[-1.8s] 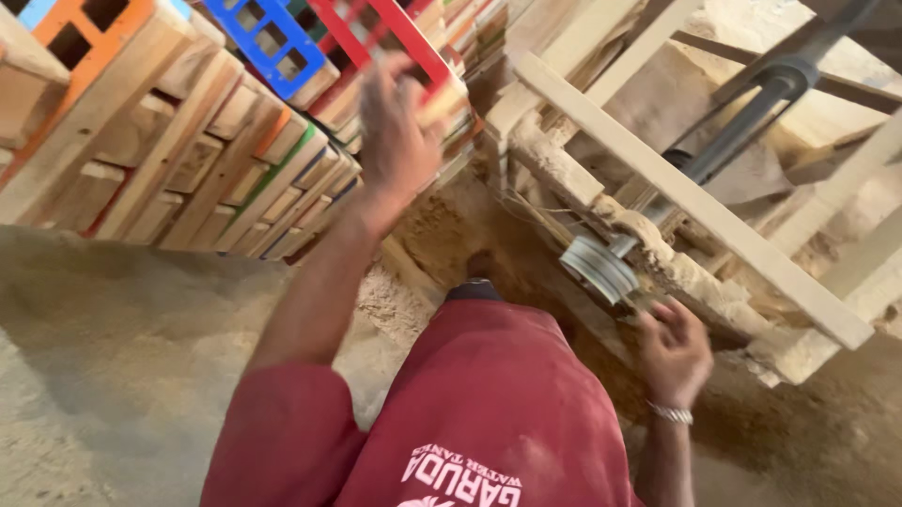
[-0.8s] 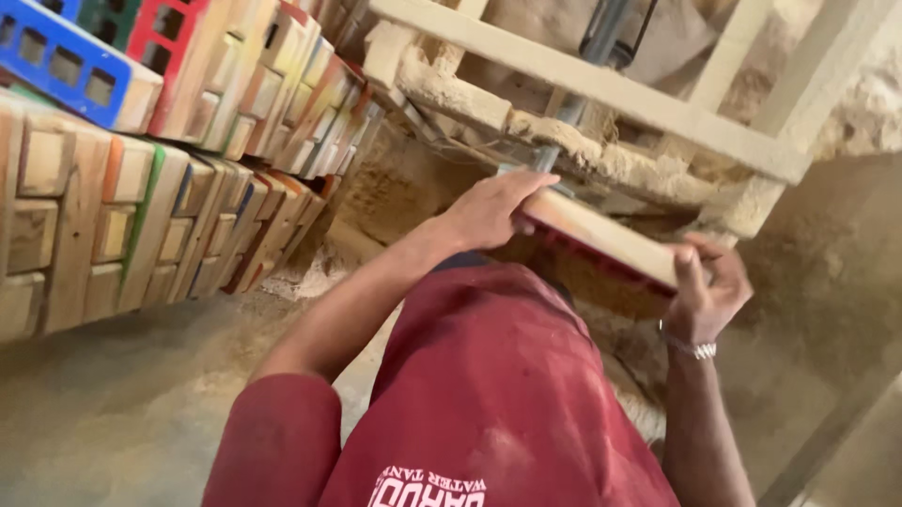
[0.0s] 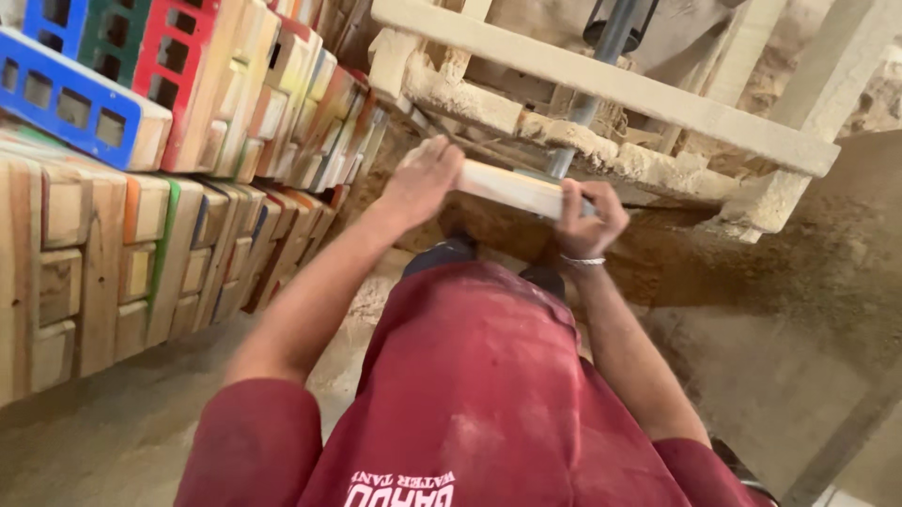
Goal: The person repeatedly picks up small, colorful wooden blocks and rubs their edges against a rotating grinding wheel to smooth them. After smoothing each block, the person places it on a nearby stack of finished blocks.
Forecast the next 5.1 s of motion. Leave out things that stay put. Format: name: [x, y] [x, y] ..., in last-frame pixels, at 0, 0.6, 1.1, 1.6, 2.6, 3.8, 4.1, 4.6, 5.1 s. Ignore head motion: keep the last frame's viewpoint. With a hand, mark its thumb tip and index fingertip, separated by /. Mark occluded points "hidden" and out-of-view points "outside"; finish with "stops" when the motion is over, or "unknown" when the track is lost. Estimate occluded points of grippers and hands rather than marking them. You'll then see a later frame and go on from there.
red-faced wooden block with cutouts: [510, 189] [512, 192] [517, 196] [477, 194] [635, 241] [493, 193] [499, 206] [489, 215] [471, 212]
left hand: [444, 175]/[449, 166] [373, 145]/[447, 147] [416, 132]/[456, 162] [415, 143]/[452, 168] [558, 227]/[576, 199] [441, 209]/[429, 138] [396, 144]/[449, 169] [419, 147]/[449, 181] [411, 160]/[444, 179]
right hand: [570, 181]/[576, 192] [604, 195]/[608, 202] [487, 214]/[523, 179] [480, 207]/[504, 169] [697, 231]/[701, 228] [582, 184]/[584, 188] [570, 222]/[590, 209] [492, 224]/[522, 208] [476, 223]/[494, 194]

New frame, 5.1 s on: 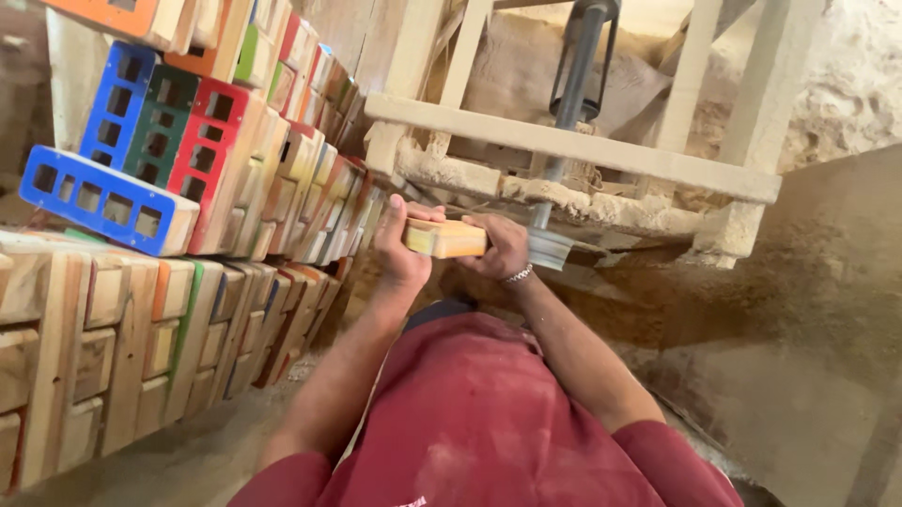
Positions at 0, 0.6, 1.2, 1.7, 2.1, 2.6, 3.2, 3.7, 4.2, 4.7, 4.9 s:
red-faced wooden block with cutouts: [448, 238] [622, 262] outside hidden hidden hidden hidden hidden hidden hidden hidden
blue-faced wooden block with cutouts: [103, 201] [103, 201] [103, 201] [103, 201] [103, 201] [20, 260] outside [437, 295] [552, 278] [537, 255] [485, 243]
left hand: [388, 199]/[420, 212] [591, 251]/[595, 233] [680, 339]/[681, 339] [582, 296]/[587, 300] [464, 200]/[463, 207] [175, 209]/[126, 188] [332, 243]/[279, 227] [458, 285]/[414, 234] [511, 272]/[515, 230] [483, 233]/[491, 219] [440, 229]/[446, 215]
right hand: [455, 248]/[467, 219] [617, 367]/[651, 311] outside outside unknown

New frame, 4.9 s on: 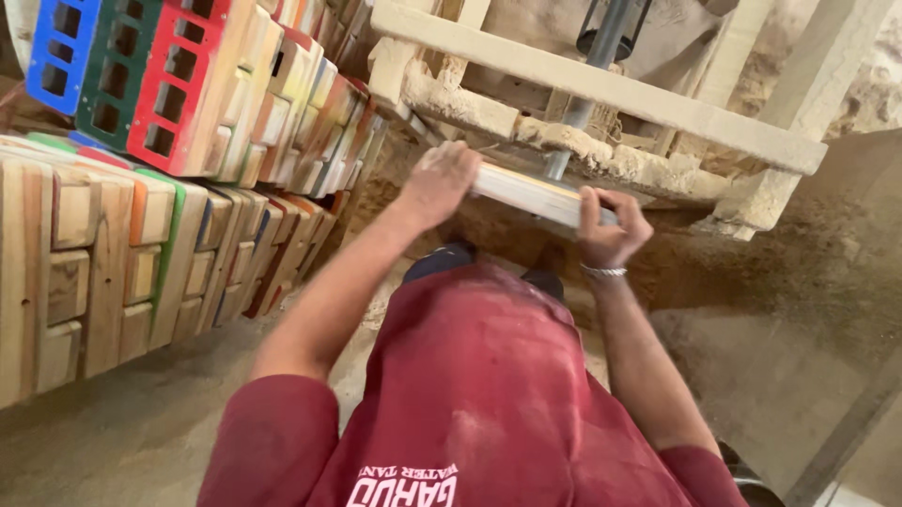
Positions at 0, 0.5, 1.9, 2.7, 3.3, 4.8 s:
blue-faced wooden block with cutouts: [528, 194] [476, 182] [520, 159] [625, 226] [496, 181] [506, 189]
left hand: [462, 176]/[471, 162] [402, 190]/[399, 127] [457, 161]/[483, 133] [553, 221]/[561, 189] [452, 190]/[450, 157] [448, 150]/[471, 156]
right hand: [590, 189]/[599, 194] [555, 175]/[554, 184] [505, 197]/[524, 161] [677, 220]/[683, 227] [545, 169]/[552, 176] [487, 202]/[501, 171]

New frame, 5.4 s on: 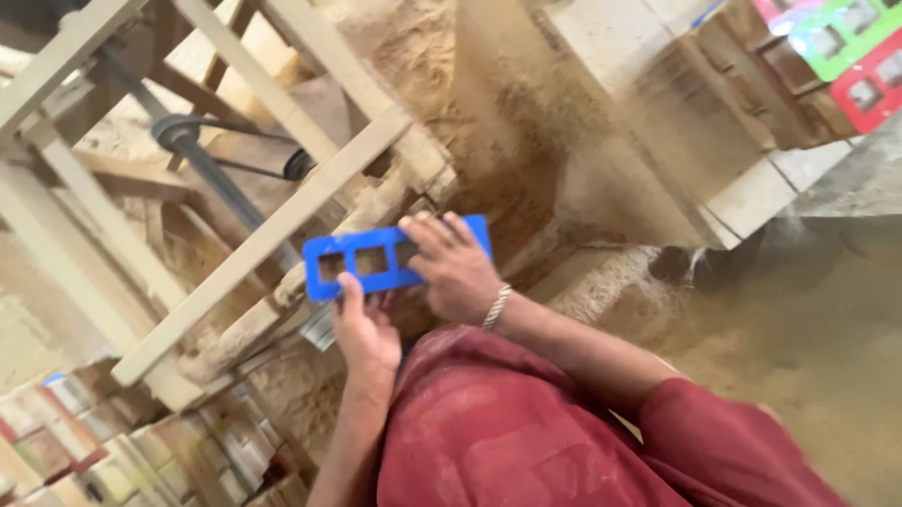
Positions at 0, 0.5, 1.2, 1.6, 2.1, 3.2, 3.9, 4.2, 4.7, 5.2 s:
blue-faced wooden block with cutouts: [395, 258] outside hidden hidden hidden hidden hidden hidden hidden hidden
red-faced wooden block with cutouts: outside outside outside outside [130, 505] [429, 267] [375, 291] [330, 348] [324, 337] [340, 320]
left hand: [350, 276]/[343, 258] [462, 250]/[469, 249] [388, 265]/[403, 271] [161, 448]/[123, 464] outside [386, 327]/[349, 297] [336, 348]/[323, 328] [295, 408]/[280, 392] [203, 474]/[227, 397] [247, 382]/[274, 371]
right hand: [422, 281]/[420, 263] outside unknown

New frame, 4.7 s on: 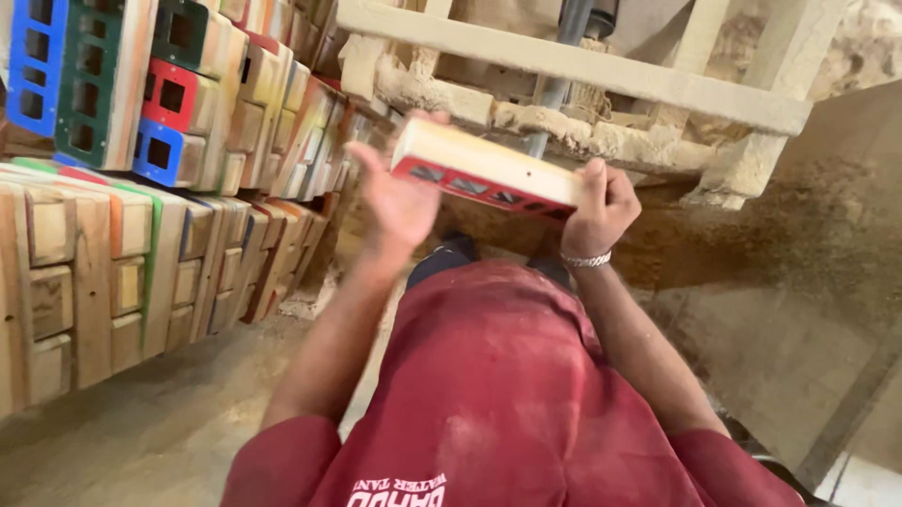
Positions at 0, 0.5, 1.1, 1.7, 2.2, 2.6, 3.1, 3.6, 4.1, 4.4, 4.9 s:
red-faced wooden block with cutouts: [486, 170] [494, 171] [452, 176] [625, 181] [625, 211] [552, 182] [466, 171] [488, 174] [470, 182] [458, 176] [562, 202]
left hand: [352, 146]/[415, 121] [410, 125]/[436, 145] [391, 137]/[423, 149] [547, 207]/[545, 169] [548, 201]/[569, 178] [489, 179]/[502, 157] [434, 187]/[421, 152] [382, 112]/[434, 136] [380, 132]/[420, 157] [389, 143]/[428, 165] [505, 198]/[506, 164]
right hand: [587, 163]/[578, 179] [489, 175]/[500, 157] [464, 177]/[472, 149] [703, 192]/[736, 141] [686, 194]/[692, 213] [616, 171]/[609, 181] [531, 150]/[531, 169] [540, 188]/[563, 183] [468, 192]/[495, 164] [462, 196]/[480, 162] [546, 231]/[577, 183]

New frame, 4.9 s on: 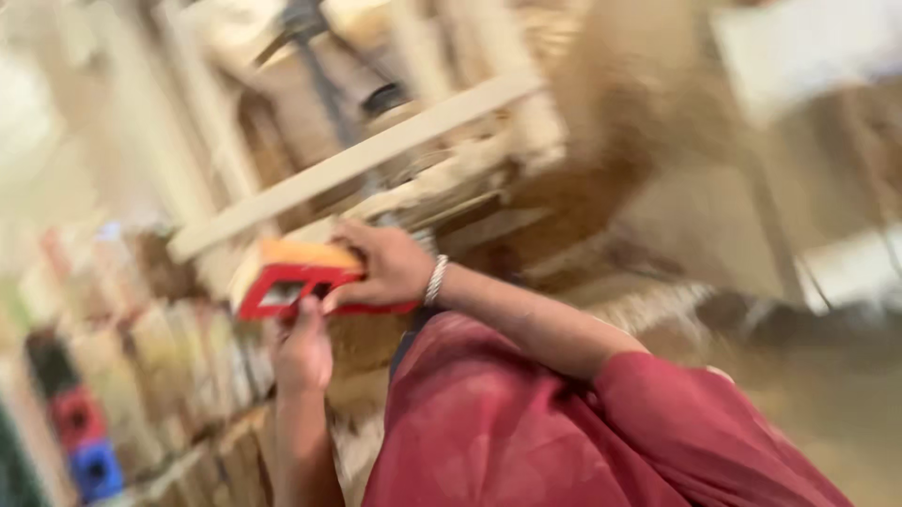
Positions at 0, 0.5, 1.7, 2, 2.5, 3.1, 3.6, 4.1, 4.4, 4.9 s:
red-faced wooden block with cutouts: [317, 279] [615, 177] hidden hidden hidden hidden hidden hidden hidden hidden
dark green-faced wooden block with cutouts: [11, 458] [11, 458] [11, 458] [11, 458] [37, 464] [400, 286] [447, 263] [402, 262] [387, 270] [298, 324]
left hand: [300, 299]/[292, 271] [548, 209]/[547, 191] [365, 232]/[352, 219] [109, 368]/[57, 384] [76, 431]/[28, 434] [418, 302]/[415, 297] [390, 286]/[384, 250] [368, 279]/[359, 261] [358, 290]/[346, 273] [277, 365]/[268, 341]
right hand: [336, 301]/[335, 250] [618, 218]/[640, 203] [680, 121]/[708, 110] [552, 211]/[567, 191] [534, 221]/[545, 204] [470, 191]/[456, 229] [495, 182]/[517, 188] [434, 208]/[461, 210] [418, 216]/[442, 220] [332, 270]/[351, 269]

